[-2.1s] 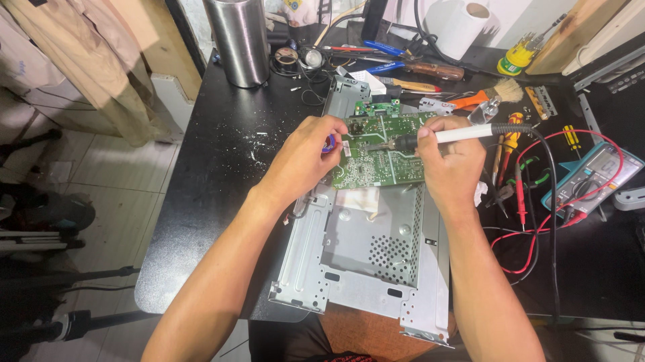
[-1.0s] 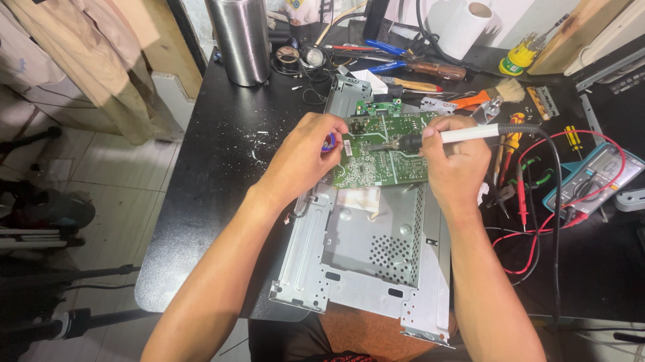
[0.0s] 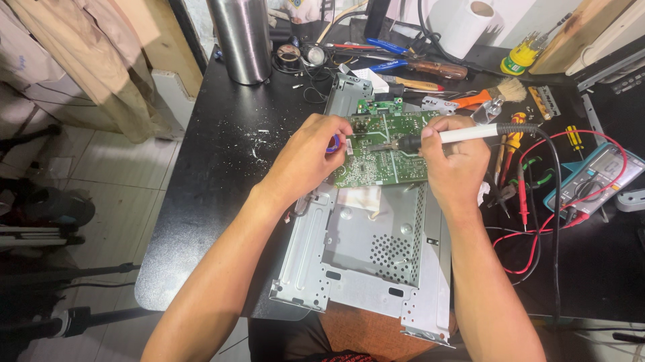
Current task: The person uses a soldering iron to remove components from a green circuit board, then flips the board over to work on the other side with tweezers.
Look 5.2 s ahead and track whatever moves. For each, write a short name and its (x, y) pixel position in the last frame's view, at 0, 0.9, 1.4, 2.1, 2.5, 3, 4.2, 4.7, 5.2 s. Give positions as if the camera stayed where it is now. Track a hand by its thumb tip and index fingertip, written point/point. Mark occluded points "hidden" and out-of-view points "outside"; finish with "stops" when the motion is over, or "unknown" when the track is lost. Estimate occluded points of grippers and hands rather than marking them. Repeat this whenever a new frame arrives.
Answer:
left hand: (345, 147)/(347, 131) (343, 148)/(347, 130) (343, 151)/(348, 132) (341, 150)/(346, 129) (343, 154)/(348, 133) (344, 154)/(349, 133) (343, 153)/(349, 134) (346, 155)/(351, 136) (323, 128)/(324, 117)

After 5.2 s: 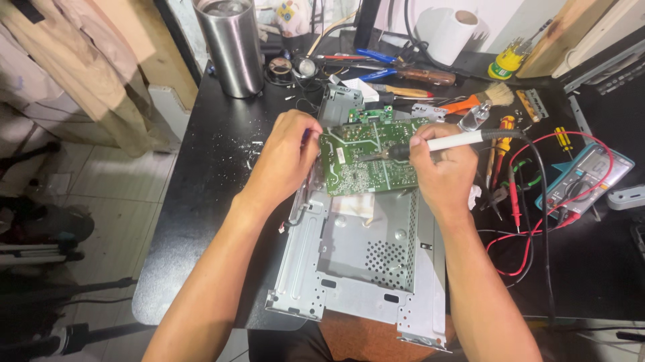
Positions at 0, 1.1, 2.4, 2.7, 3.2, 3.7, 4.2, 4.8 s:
small purple solder wire spool: hidden (311, 152) (320, 154) stops
left hand: (315, 138)/(316, 129) (328, 158)/(323, 135) (337, 158)/(330, 143) stops

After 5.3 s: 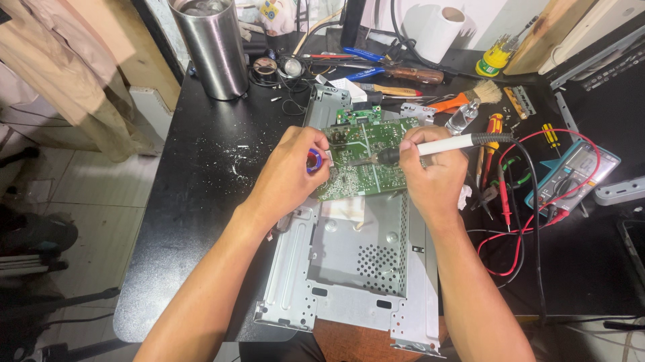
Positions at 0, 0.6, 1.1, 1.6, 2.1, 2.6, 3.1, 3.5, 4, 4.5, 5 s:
small purple solder wire spool: (313, 161) (308, 156) (290, 145) (296, 151) (307, 152) stops
left hand: (328, 165)/(323, 147) (324, 160)/(317, 142) (302, 143)/(303, 134) (308, 149)/(316, 135) (320, 155)/(319, 141) stops

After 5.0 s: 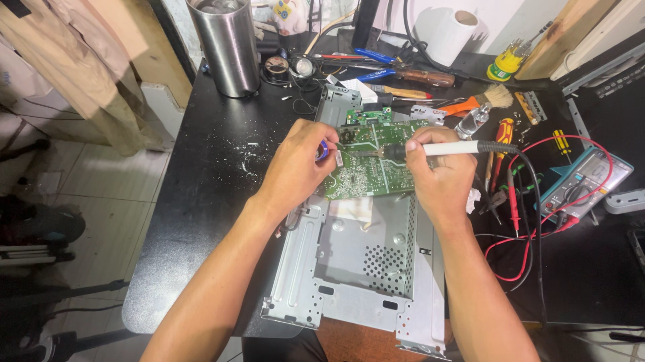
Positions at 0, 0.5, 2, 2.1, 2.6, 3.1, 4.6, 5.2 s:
white-handled soldering iron: (436, 149) (437, 150) (443, 140) (451, 138) (485, 142) (461, 140) (473, 140) (476, 137)
green and brown circuit board: (377, 160) (377, 160) (377, 151) (380, 145) (394, 131) (383, 139) (392, 135) (380, 131)
small purple solder wire spool: (321, 151) (317, 149) (296, 147) (297, 145) (297, 144) (300, 150) (299, 146) hidden
left hand: (334, 153)/(333, 140) (331, 150)/(329, 136) (317, 152)/(315, 141) (317, 146)/(314, 133) (322, 130)/(323, 109) (325, 136)/(324, 102) (328, 131)/(332, 111) (306, 125)/(311, 111)
right hand: (410, 142)/(417, 144) (410, 143)/(416, 145) (413, 138)/(433, 116) (420, 131)/(441, 110) (438, 125)/(477, 114) (421, 132)/(448, 113) (430, 128)/(461, 111) (441, 129)/(465, 110)

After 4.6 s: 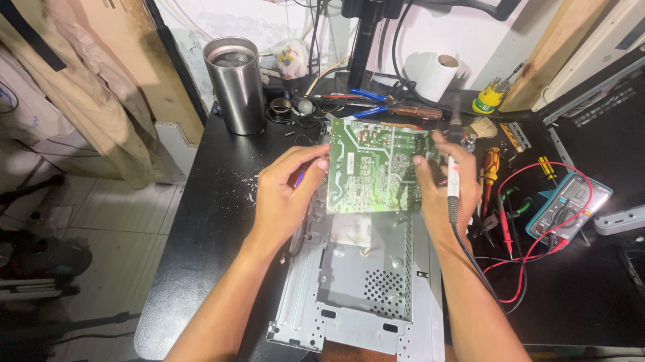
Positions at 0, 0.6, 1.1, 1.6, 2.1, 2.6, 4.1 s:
white-handled soldering iron: (453, 169) (455, 166) (454, 167) (528, 182) (508, 179) (500, 182) (489, 190)
green and brown circuit board: (381, 167) (371, 163) (367, 161) (420, 167) (407, 152) (398, 149) (388, 150)
left hand: (325, 165)/(328, 148) (305, 160)/(310, 147) (307, 158)/(312, 148) (346, 190)/(346, 188) (328, 180)/(334, 172) (323, 172)/(322, 165) (308, 164)/(304, 162)
right hand: (416, 160)/(440, 145) (424, 160)/(443, 144) (417, 163)/(447, 140) (498, 154)/(535, 163) (469, 157)/(501, 165) (468, 157)/(497, 166) (457, 160)/(486, 170)

